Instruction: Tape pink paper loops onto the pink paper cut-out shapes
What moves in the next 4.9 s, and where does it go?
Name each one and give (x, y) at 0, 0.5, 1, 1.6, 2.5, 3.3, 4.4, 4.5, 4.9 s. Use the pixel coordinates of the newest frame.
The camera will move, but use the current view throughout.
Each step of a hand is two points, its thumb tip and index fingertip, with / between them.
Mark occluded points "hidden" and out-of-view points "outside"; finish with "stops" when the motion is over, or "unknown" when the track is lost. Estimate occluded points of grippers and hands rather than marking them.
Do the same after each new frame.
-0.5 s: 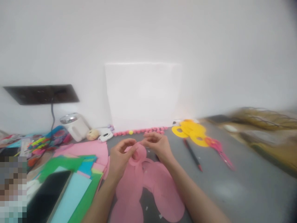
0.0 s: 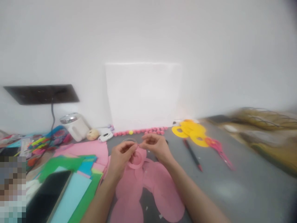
left hand: (138, 145)/(137, 146) (136, 144)/(136, 145) (136, 144)/(136, 144) (138, 146)/(138, 149) (142, 150)/(141, 148) (143, 152)/(140, 148) (136, 144)/(139, 142) stops
right hand: (140, 146)/(142, 140) (140, 147)/(140, 138) (142, 143)/(140, 137) (140, 147)/(142, 141) (140, 160)/(144, 148) (135, 166)/(144, 149) (143, 139)/(142, 136) stops

